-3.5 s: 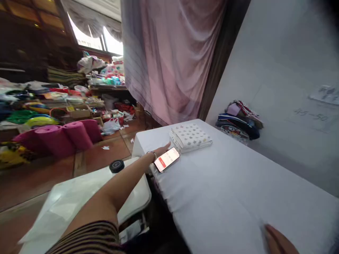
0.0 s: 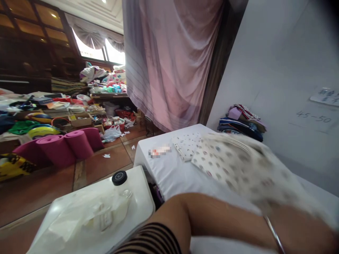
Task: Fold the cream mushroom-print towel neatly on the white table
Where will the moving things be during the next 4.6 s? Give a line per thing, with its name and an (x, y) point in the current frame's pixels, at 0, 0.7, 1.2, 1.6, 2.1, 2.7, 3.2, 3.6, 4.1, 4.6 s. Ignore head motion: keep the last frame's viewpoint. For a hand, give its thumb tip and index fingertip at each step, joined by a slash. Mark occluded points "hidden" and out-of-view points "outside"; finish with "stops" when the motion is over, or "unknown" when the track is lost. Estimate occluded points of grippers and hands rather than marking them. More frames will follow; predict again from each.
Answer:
cream mushroom-print towel: (213, 163) outside outside (287, 224) (318, 253) outside (260, 253) (269, 249) outside outside

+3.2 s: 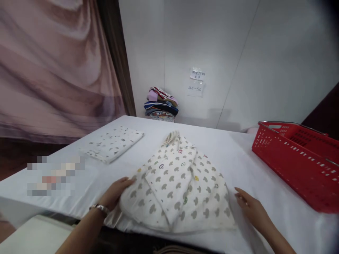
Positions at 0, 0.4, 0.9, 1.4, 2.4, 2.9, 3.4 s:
cream mushroom-print towel: (177, 187) (176, 182) (183, 184) (186, 184) (177, 129) (170, 131) (164, 134)
left hand: (137, 179)/(134, 180) (138, 177)/(145, 181) (149, 180)/(149, 183) (157, 177)/(159, 176) (92, 123)/(89, 123) unknown
right hand: (236, 196)/(234, 188) (166, 202)/(164, 179) (232, 154)/(232, 153) (203, 175)/(200, 173) (288, 112)/(290, 108) unknown

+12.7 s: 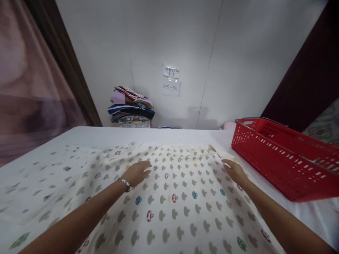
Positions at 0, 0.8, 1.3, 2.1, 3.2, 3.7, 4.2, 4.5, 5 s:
cream mushroom-print towel: (172, 198) (167, 175) (157, 180) (141, 210) (141, 214) (142, 213) (143, 216) (142, 213) (143, 212)
left hand: (150, 170)/(152, 166) (190, 164)/(190, 167) (197, 198)/(201, 194) (192, 216)/(193, 206) (194, 200)/(194, 198) (195, 196)/(195, 194) (198, 200)/(197, 196) (200, 207)/(198, 200) (201, 206)/(197, 201)
right hand: (225, 165)/(221, 161) (218, 176)/(212, 175) unknown

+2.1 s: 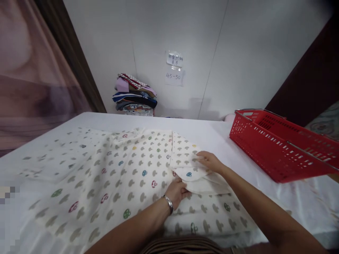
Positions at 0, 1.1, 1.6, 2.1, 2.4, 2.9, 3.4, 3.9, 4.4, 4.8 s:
cream mushroom-print towel: (146, 180) (146, 182) (147, 181) (148, 182) (147, 180) (148, 180) (153, 184) (168, 177) (171, 175) (171, 175)
left hand: (188, 187)/(189, 180) (190, 175)/(190, 174) (191, 172)/(192, 171) (193, 174)/(193, 172) (195, 179)/(194, 174) (195, 178)/(193, 175) (185, 165)/(186, 161) (184, 141)/(187, 134) (178, 134)/(180, 134) (178, 134)/(178, 135)
right hand: (198, 159)/(196, 157) (195, 170)/(191, 165) (197, 174)/(192, 171) (205, 172)/(199, 169) (201, 185)/(197, 183) (201, 190)/(199, 186) (227, 152)/(220, 151) (255, 134)/(248, 134) (262, 139)/(257, 138) (264, 144)/(259, 143)

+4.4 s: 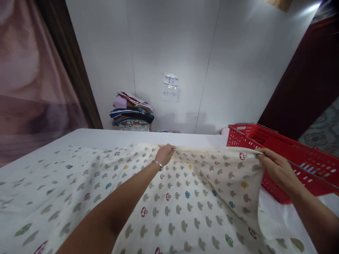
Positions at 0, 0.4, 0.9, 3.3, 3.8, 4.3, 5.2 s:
cream mushroom-print towel: (164, 199) (164, 198) (161, 205) hidden hidden (172, 124) (175, 176)
left hand: (173, 150)/(176, 150) (173, 151)/(174, 152) (167, 158)/(170, 159) unknown
right hand: (257, 156)/(252, 155) (259, 162)/(255, 160) (274, 158)/(269, 154) unknown

